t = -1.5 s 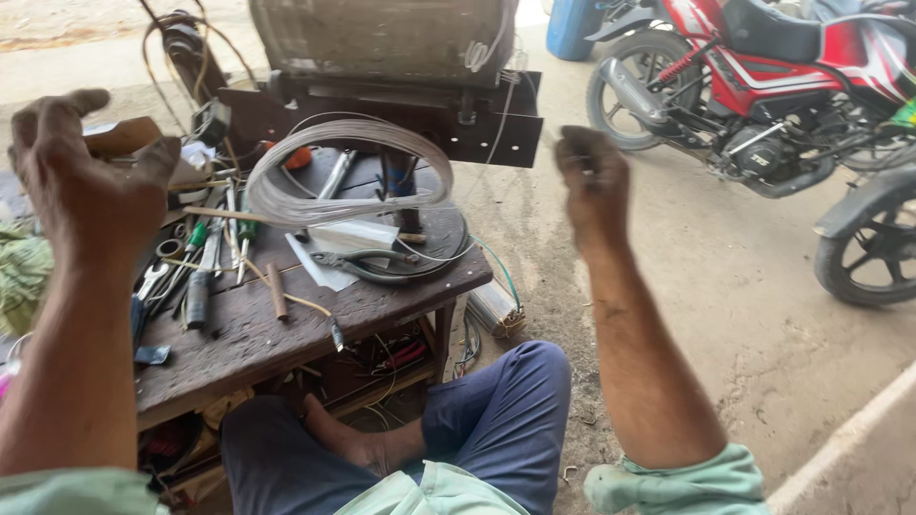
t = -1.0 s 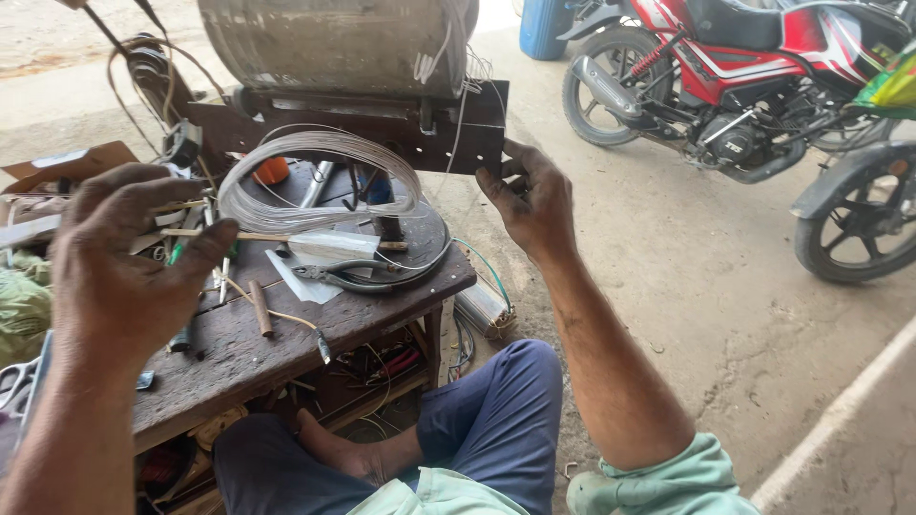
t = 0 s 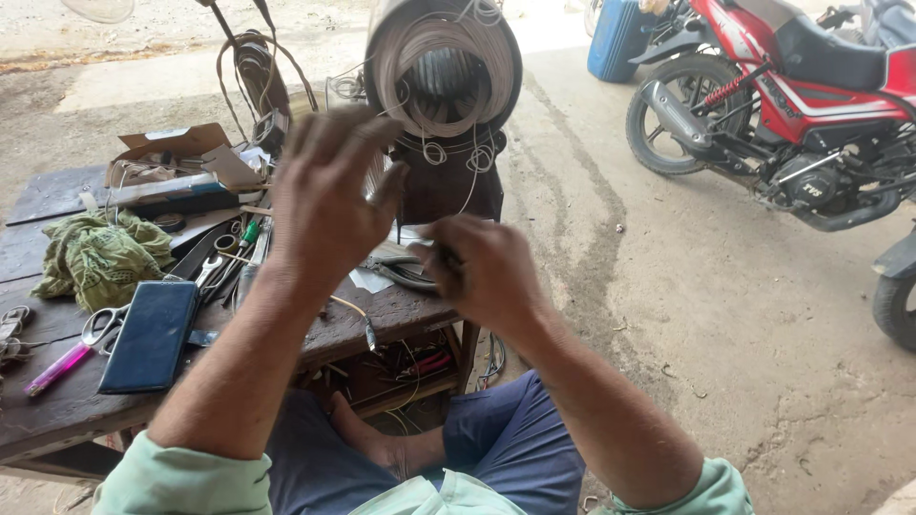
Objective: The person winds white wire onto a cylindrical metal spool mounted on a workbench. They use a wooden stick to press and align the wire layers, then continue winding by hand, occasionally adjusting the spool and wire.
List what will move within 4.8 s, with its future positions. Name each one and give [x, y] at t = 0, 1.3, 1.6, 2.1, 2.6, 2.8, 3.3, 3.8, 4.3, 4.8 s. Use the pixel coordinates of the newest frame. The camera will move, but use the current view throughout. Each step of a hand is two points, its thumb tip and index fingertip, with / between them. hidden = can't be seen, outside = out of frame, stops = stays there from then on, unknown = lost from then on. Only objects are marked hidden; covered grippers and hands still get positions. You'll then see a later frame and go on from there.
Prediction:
cylindrical metal motor housing with white windings: [444, 60] [444, 61] [441, 63] [437, 54] [446, 48] [446, 52] [437, 39] [441, 43] [449, 56] [453, 78]
left hand: [407, 165]/[397, 119] [439, 217]/[432, 202] [464, 238]/[438, 201] [427, 209]/[430, 173] [446, 183]/[432, 98] [464, 157]/[431, 113] [441, 181]/[430, 122] [399, 103]/[372, 104] [378, 129]/[350, 113] [351, 275]/[337, 266]
right hand: [409, 242]/[418, 235] [489, 156]/[498, 146] [513, 136]/[522, 122] [457, 136]/[449, 109] [479, 127]/[471, 106] [483, 123]/[484, 114] [469, 129]/[470, 121] [440, 140]/[452, 122] [449, 139]/[463, 124] [449, 131]/[464, 129]

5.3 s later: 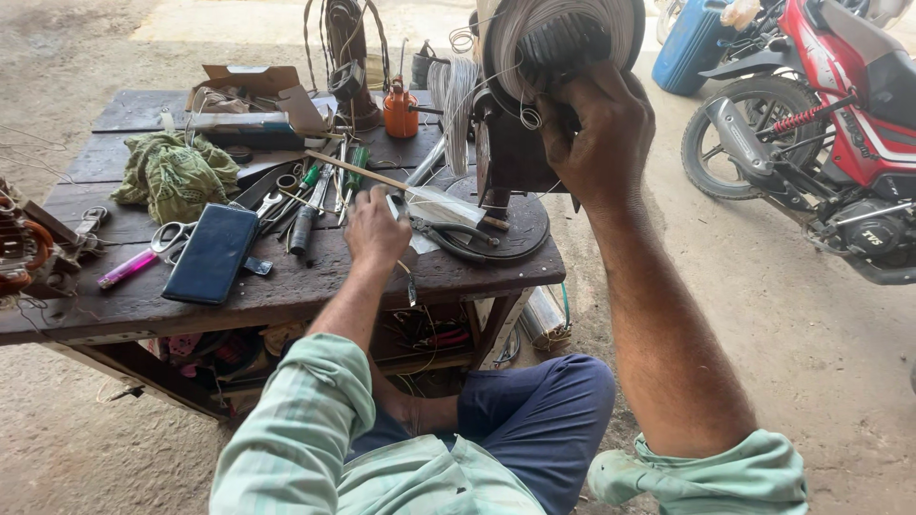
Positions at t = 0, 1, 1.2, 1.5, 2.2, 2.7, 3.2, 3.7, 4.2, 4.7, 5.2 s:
cylindrical metal motor housing with white windings: [561, 40] [557, 19] [559, 21] [549, 7] [549, 7] [549, 7] [549, 7] [556, 17] stops
brown metal swivel stand: [522, 154] [522, 154] [522, 154] [522, 154] [522, 154] [522, 154] [522, 154] [546, 150] [558, 137] stops
translucent white insulation sheet: [445, 207] [357, 187] [303, 196] [393, 257] [450, 305] [477, 335] [571, 272] [676, 192] [713, 115] [641, 59] [613, 60]
left hand: [408, 211]/[382, 182] [333, 205]/[332, 197] [303, 220]/[301, 217] [381, 229]/[392, 219] [456, 297]/[447, 241] [464, 301]/[469, 287] [512, 228]/[503, 176] [532, 185]/[528, 144] [573, 189]/[569, 162] stops
right hand: [544, 101]/[554, 99] [555, 103]/[559, 104] [561, 98]/[563, 99] [555, 107]/[570, 106] [517, 315]/[515, 312] [525, 322]/[512, 300] [612, 287]/[605, 265] [708, 220]/[709, 198] [748, 148]/[744, 141] [665, 72]/[658, 68] [649, 86]/[631, 71]

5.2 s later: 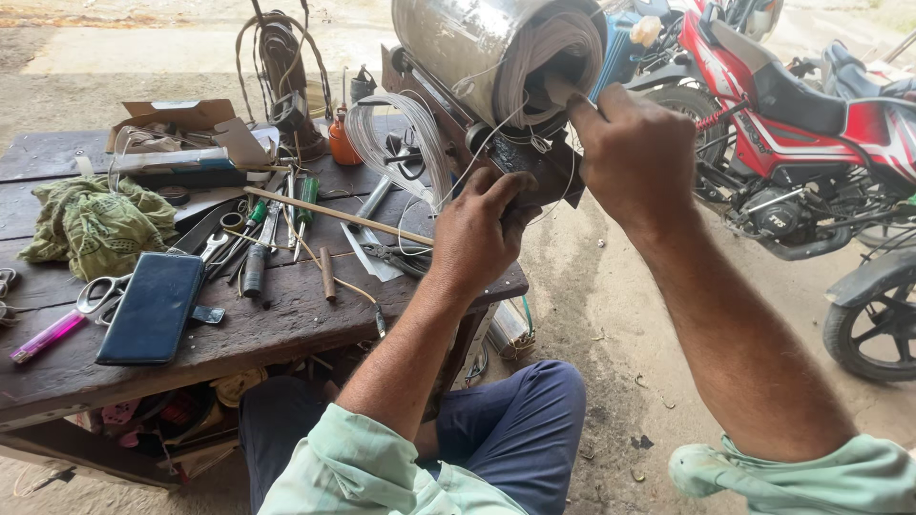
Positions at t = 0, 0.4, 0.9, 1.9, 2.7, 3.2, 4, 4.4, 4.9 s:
cylindrical metal motor housing with white windings: [497, 54] [497, 40] [497, 42] [500, 39] [473, 60] [459, 87] [477, 74] [477, 71] [473, 67]
translucent white insulation sheet: [563, 92] [557, 88] [558, 90] [598, 85] [633, 118] [613, 126] [568, 77] [568, 72] hidden
left hand: [537, 209]/[532, 183] [535, 210]/[533, 184] [537, 209]/[534, 182] [539, 210]/[540, 179] outside outside outside/[409, 2] outside/[426, 2] outside
right hand: [591, 110]/[574, 96] [572, 113]/[566, 98] [567, 128]/[567, 112] [624, 88]/[617, 79] [668, 143]/[672, 144] [645, 142]/[650, 136] [595, 93]/[590, 80] [581, 90]/[581, 74] [557, 96]/[565, 79]

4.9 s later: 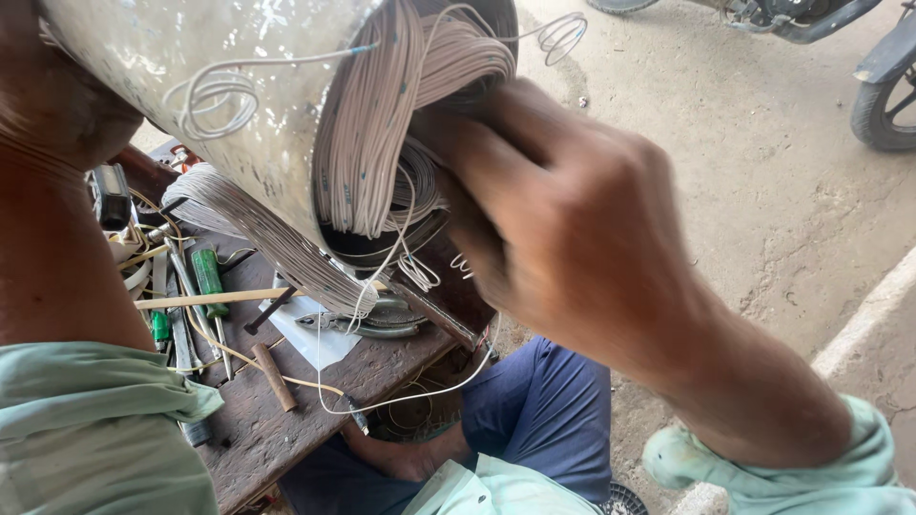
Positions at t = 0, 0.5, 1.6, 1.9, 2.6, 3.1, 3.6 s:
cylindrical metal motor housing with white windings: [293, 93] [295, 79] [294, 75] [300, 80] [294, 64] [375, 79] [379, 77]
left hand: outside outside outside outside outside [119, 80]/[132, 86] [267, 337]/[287, 307]
right hand: [447, 177]/[449, 148] [433, 163]/[429, 157] [407, 160]/[424, 129] [452, 149]/[465, 124] [364, 116]/[397, 63] [460, 144]/[466, 102] [483, 354]/[507, 335]

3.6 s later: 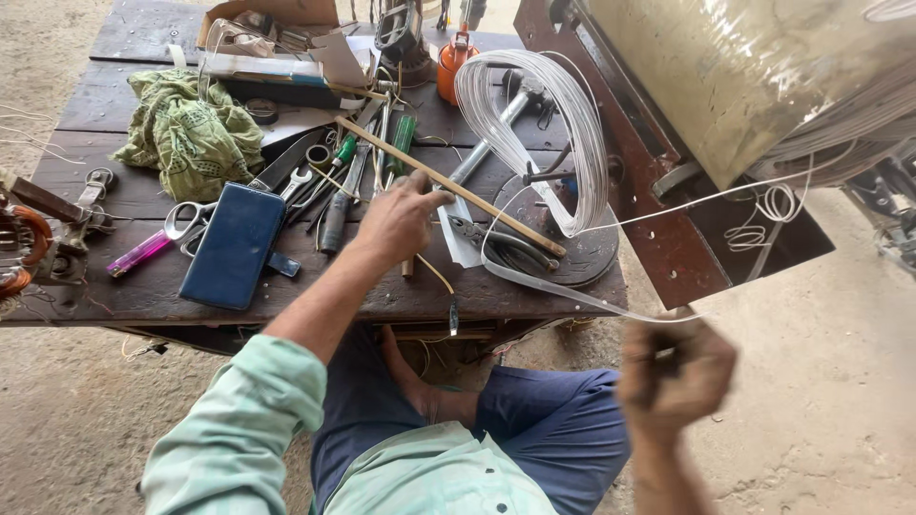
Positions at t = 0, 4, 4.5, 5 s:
cylindrical metal motor housing with white windings: [759, 72] hidden hidden [663, 54]
translucent white insulation sheet: [459, 236] [745, 259] [730, 227] [752, 198]
right hand: [645, 324]/[675, 323] [852, 282]/[877, 251] [844, 237]/[871, 198] [900, 171]/[866, 168]

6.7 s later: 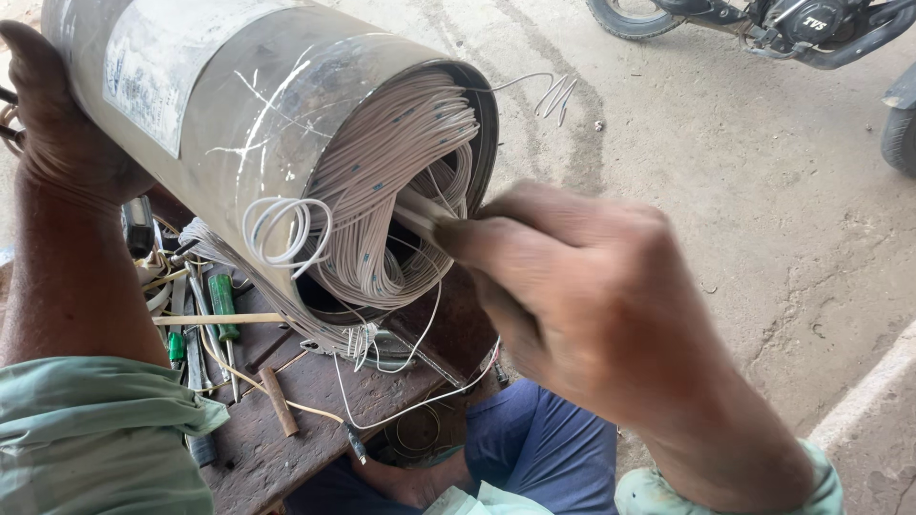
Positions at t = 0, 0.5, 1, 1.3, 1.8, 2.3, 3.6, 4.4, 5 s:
cylindrical metal motor housing with white windings: [279, 129] [285, 132] [284, 116] [296, 100] [267, 191] [289, 195] [399, 107] stops
brown metal swivel stand: [437, 329] [437, 329] [437, 329] [437, 329] [437, 329] [437, 329] [411, 261] [419, 278] [419, 278]
coil of white wire: [265, 286] [265, 286] [265, 286] [265, 286] [265, 286] [265, 286] [265, 286] [265, 286] [237, 309]
left hand: [10, 58]/outside [32, 75]/[157, 6] [30, 67]/outside [25, 59]/[108, 4] [327, 345]/[159, 247] [334, 218]/[310, 109] [177, 358]/[174, 347] [341, 255]/[333, 261] [241, 263]/[227, 265]
right hand: [473, 247]/[464, 239] [420, 217]/[415, 222] [422, 213]/[419, 212] [415, 212]/[419, 198] [515, 169]/[551, 99] [473, 186]/[478, 110] [545, 200]/[538, 191] [380, 368]/[397, 321] [352, 356]/[347, 329]

